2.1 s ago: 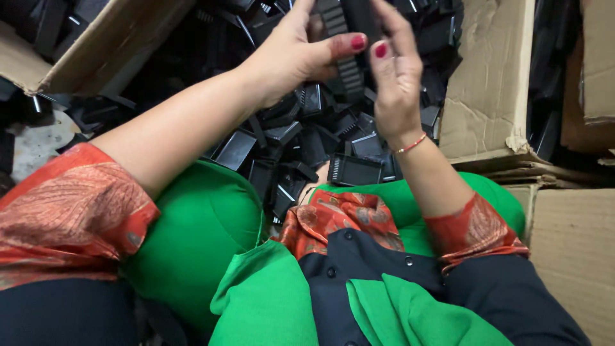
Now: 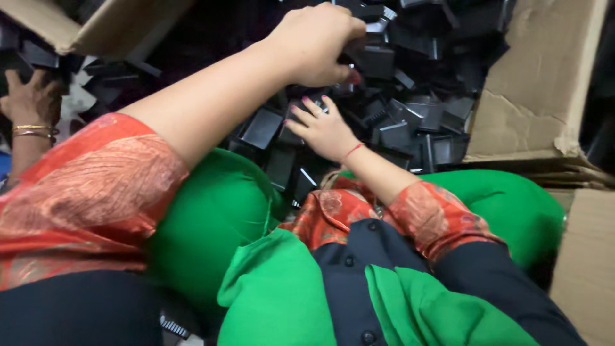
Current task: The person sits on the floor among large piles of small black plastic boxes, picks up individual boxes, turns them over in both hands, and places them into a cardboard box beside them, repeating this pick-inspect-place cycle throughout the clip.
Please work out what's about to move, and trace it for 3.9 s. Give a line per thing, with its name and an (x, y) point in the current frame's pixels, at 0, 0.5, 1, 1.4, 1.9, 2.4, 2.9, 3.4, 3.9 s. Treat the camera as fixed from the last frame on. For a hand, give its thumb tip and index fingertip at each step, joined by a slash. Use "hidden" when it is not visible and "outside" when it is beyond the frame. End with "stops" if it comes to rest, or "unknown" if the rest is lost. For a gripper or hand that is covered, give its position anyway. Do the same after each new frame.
black plastic box half: hidden hidden hidden hidden (355, 22) (342, 14) (329, 7) (351, 31) (443, 1)
black ribbed plastic box half: hidden hidden hidden hidden hidden hidden (378, 53) (412, 11) (475, 6)
left hand: (346, 78)/(346, 47) (300, 97)/(300, 72) (330, 101)/(336, 73) (352, 97)/(354, 69) (370, 30)/(337, 26) (351, 26)/(336, 21) (334, 34)/outside (362, 25)/outside (461, 14)/outside

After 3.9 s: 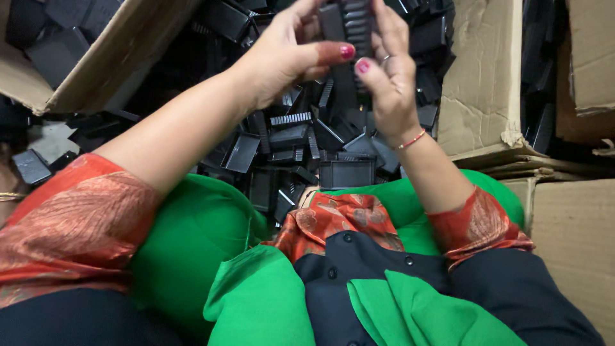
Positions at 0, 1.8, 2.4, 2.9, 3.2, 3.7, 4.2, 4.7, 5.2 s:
black plastic box: hidden hidden (295, 96) (306, 93) (303, 105) (306, 36) (362, 36) (350, 43) (353, 37)
left hand: (344, 53)/(349, 2) (274, 73)/(247, 53) (290, 71)/(280, 52) (277, 73)/(269, 55) (277, 80)/(269, 62) outside/(325, 31) (350, 38)/outside (344, 51)/outside (350, 37)/outside
right hand: (364, 68)/(372, 6) (330, 149)/(329, 116) (290, 109)/(300, 106) (306, 100)/(308, 84) (307, 115)/(313, 104) (312, 58)/(302, 45) (371, 58)/outside (336, 91)/(382, 18) (337, 69)/(380, 5)

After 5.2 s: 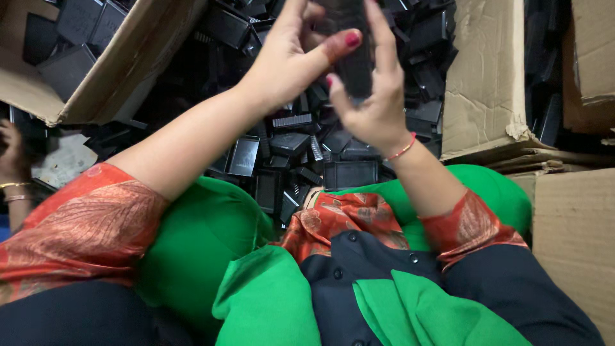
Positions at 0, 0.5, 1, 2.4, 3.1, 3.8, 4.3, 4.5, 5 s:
black plastic box: hidden hidden hidden (338, 37) (357, 26) hidden hidden hidden hidden
right hand: (335, 77)/(373, 16) (347, 74)/(364, 49) (327, 130)/(325, 98) (344, 59)/(347, 7) (378, 58)/outside (341, 71)/(352, 31) (352, 97)/(375, 58) (344, 113)/(356, 88) (302, 86)/(305, 72)

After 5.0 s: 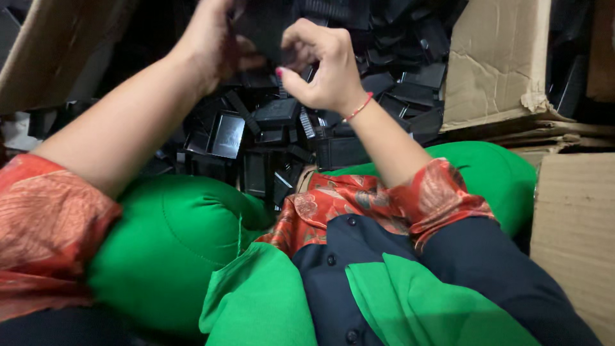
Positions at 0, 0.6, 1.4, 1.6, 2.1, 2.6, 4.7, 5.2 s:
black ribbed plastic box half: (266, 34) (284, 52) (257, 40) (262, 41) (255, 32) (318, 25) hidden hidden
black plastic box half: hidden hidden hidden (357, 76) (310, 11) (351, 0) hidden hidden
left hand: outside/(267, 9) (286, 10)/(296, 17) (258, 13)/(260, 20) (266, 18)/(247, 5) (265, 26)/outside (335, 47)/outside unknown
right hand: (290, 66)/(292, 49) (296, 48)/(298, 35) (339, 59)/(337, 46) (352, 105)/(347, 90) (329, 26)/outside (364, 55)/outside (307, 52)/(308, 27) (366, 67)/(386, 57)

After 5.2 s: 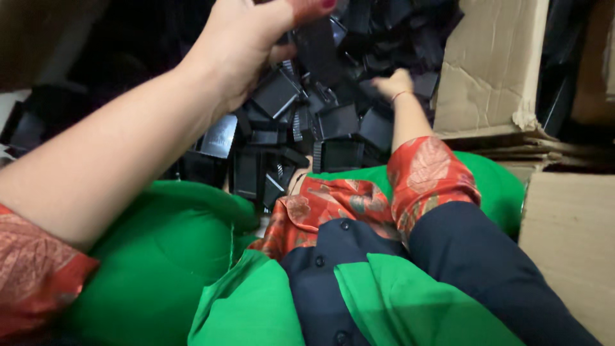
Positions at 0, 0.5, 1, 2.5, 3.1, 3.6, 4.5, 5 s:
black ribbed plastic box half: (317, 43) (298, 43) (331, 40) hidden hidden hidden hidden hidden
black plastic box half: (373, 90) (334, 50) (370, 26) hidden hidden hidden hidden hidden
black ribbed plastic box half: hidden hidden hidden (324, 104) (329, 114) (328, 64) (288, 52) (247, 32)
black plastic box half: hidden hidden hidden hidden hidden hidden (347, 79) (314, 58)
left hand: (316, 9)/outside (296, 3)/outside (330, 42)/outside (274, 48)/(257, 26) (312, 83)/(299, 41) (330, 50)/(322, 46) (289, 7)/outside outside
right hand: (365, 76)/(384, 67) (323, 44)/(317, 31) (383, 79)/outside (327, 131)/(339, 87) (331, 102)/(333, 91) (352, 24)/(329, 31) (341, 96)/(355, 76) (338, 44)/outside

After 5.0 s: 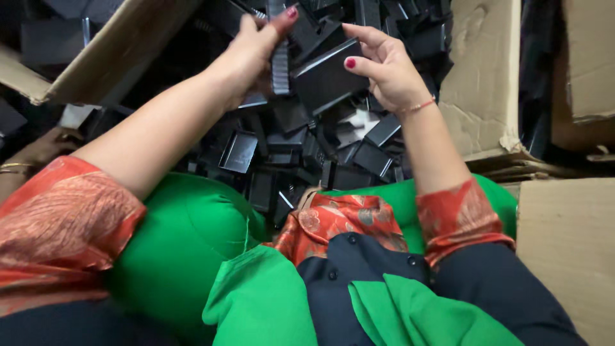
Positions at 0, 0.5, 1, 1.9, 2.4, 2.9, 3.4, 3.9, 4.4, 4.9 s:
black ribbed plastic box half: (279, 53) (309, 50) (286, 55) (337, 62) hidden hidden hidden hidden hidden hidden
black plastic box half: (330, 75) (346, 49) (345, 68) (352, 55) hidden hidden hidden hidden hidden hidden
black ribbed plastic box half: hidden hidden hidden hidden hidden hidden (317, 70) (308, 57) (297, 51) (300, 54)
left hand: (291, 15)/(287, 29) (334, 46)/(332, 0) (306, 59)/(293, 11) (356, 81)/(335, 6) unknown
right hand: (349, 63)/(345, 27) (328, 72)/(368, 15) (356, 87)/(362, 11) (334, 102)/(368, 46) (347, 99)/(373, 38) (310, 147)/(318, 120) (331, 93)/(331, 82) (330, 126)/(331, 103) (344, 123)/(344, 118) (342, 138)/(347, 127)

